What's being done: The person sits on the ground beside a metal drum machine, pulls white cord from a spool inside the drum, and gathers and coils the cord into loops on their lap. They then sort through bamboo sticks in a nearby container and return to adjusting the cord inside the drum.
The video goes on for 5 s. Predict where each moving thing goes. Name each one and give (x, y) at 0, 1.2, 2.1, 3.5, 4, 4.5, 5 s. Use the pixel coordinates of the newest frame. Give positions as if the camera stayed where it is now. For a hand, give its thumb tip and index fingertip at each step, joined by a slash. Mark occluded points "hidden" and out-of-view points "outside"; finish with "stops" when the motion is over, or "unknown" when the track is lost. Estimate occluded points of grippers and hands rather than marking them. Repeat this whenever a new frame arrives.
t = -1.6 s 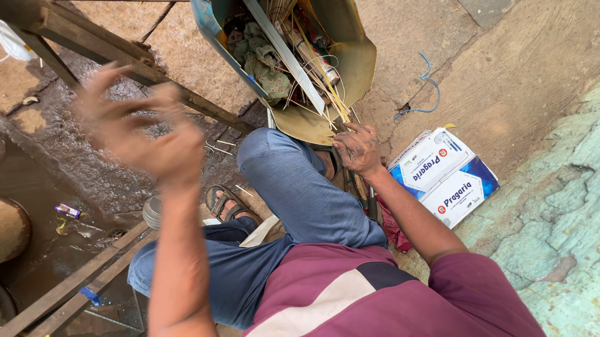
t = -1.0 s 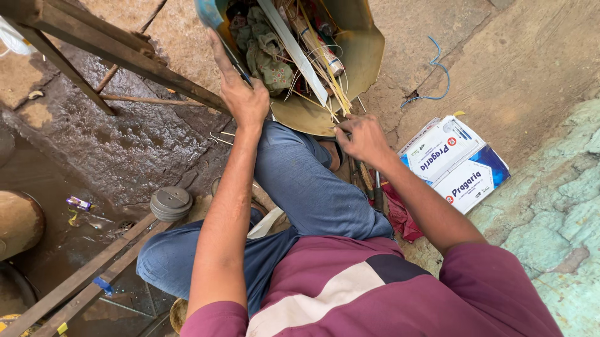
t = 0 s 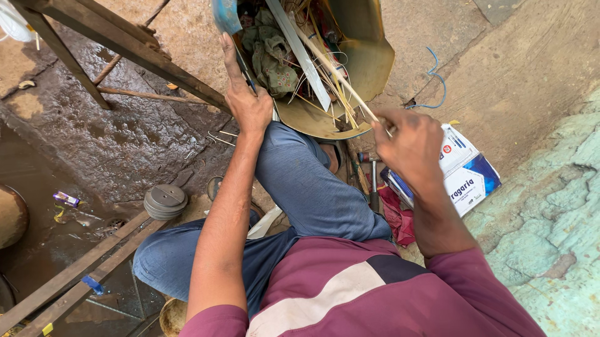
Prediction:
blue cut-open plastic drum: (307, 56) (305, 40) (304, 37) (298, 45) (299, 43) (301, 53) (300, 52)
crumpled greenish rag: (270, 58) (271, 54) (292, 81) stops
bunch of thin bamboo strips: (339, 94) (339, 94) (339, 94) (342, 68) (345, 59) (366, 65) (411, 88)
right hand: (375, 124)/(377, 116) (287, 47)/(279, 39) (302, 119)/(302, 109) (332, 89)/(330, 65) (333, 77)/(333, 76) (361, 78)/(369, 69) (409, 87)/(398, 83)

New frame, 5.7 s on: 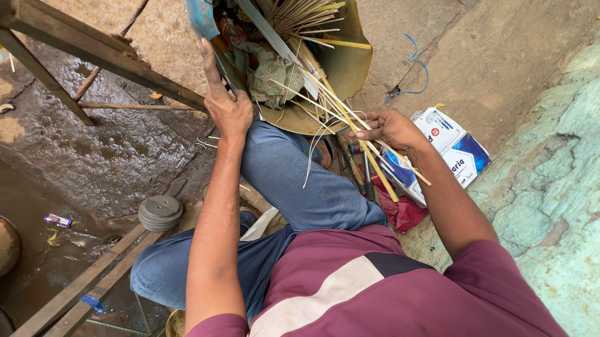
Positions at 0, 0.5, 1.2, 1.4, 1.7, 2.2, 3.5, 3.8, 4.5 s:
blue cut-open plastic drum: (281, 58) (283, 63) (265, 15) outside outside stops
bunch of thin bamboo strips: (354, 126) (332, 111) (314, 63) (301, 23) (262, 4) (220, 20) stops
long pale bamboo stick: hidden hidden hidden hidden hidden (284, 10) (374, 86) (374, 130) (123, 153)
left hand: (233, 88)/(204, 45) (233, 90)/(204, 47) (211, 7)/outside outside (206, 57)/(180, 20) (203, 173)/(193, 154) (225, 161)/(213, 139) (234, 158)/(226, 141) outside
right hand: (358, 134)/(349, 119) (335, 126)/(340, 102) (320, 63)/(313, 57) (317, 31)/(305, 33) (317, 7)/(306, 19) (338, 17)/(339, 10) (464, 83)/(471, 79) (457, 86)/(471, 68) unknown

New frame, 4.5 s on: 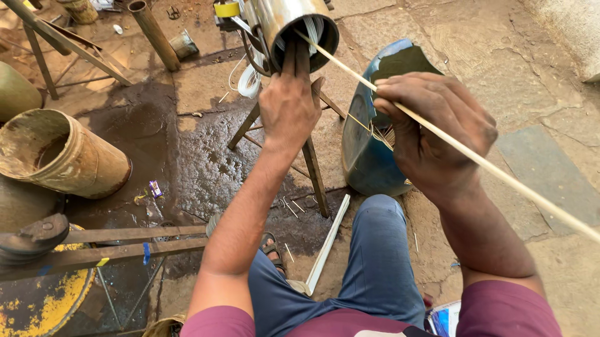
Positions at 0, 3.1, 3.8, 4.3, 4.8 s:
right hand: (380, 98)/(388, 93) (306, 71)/(300, 53) (327, 55)/(322, 65) (324, 66)/(320, 58) (325, 57)/(313, 42)

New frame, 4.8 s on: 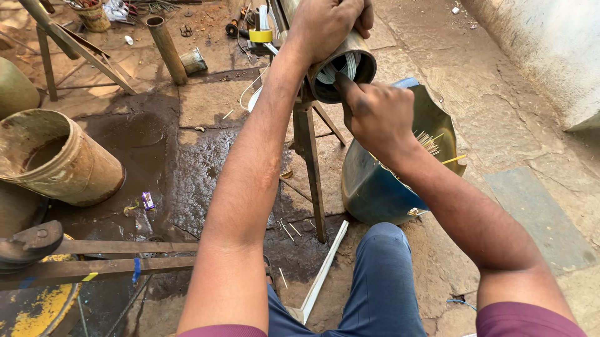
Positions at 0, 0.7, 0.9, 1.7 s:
steel cylinder with white windings: (336, 54) (323, 35) stops
left hand: outside/(365, 20) (341, 120)/(330, 74) (343, 121)/(332, 83) (343, 133)/(335, 103)
right hand: (351, 90)/(340, 75) (359, 98)/(360, 83) (358, 95)/(363, 90) (361, 101)/(362, 90)

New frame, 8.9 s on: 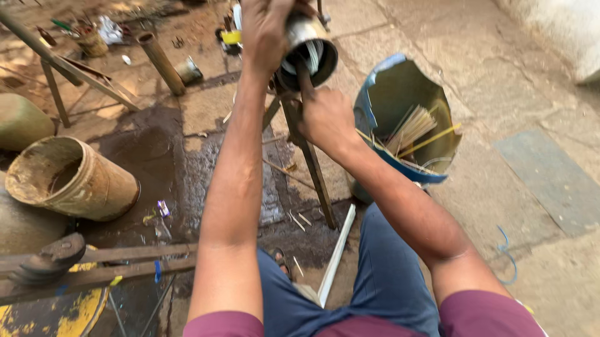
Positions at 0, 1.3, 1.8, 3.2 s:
right hand: (303, 109)/(306, 88) (299, 75)/(307, 70) (304, 76)/(315, 78) (305, 73)/(306, 57)

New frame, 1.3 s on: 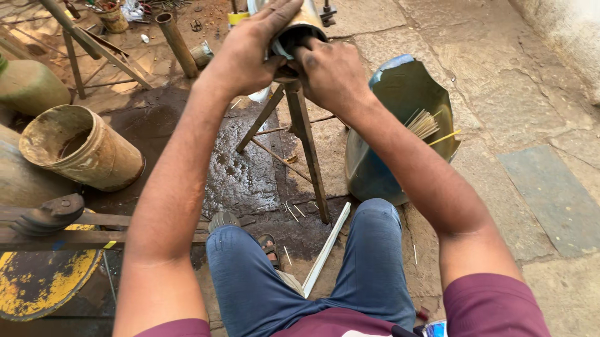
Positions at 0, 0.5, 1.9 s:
left hand: (282, 60)/outside (284, 52)/(294, 0) (283, 64)/(275, 49)
right hand: (295, 63)/(304, 59) (299, 64)/(310, 67) (302, 62)/(305, 47)

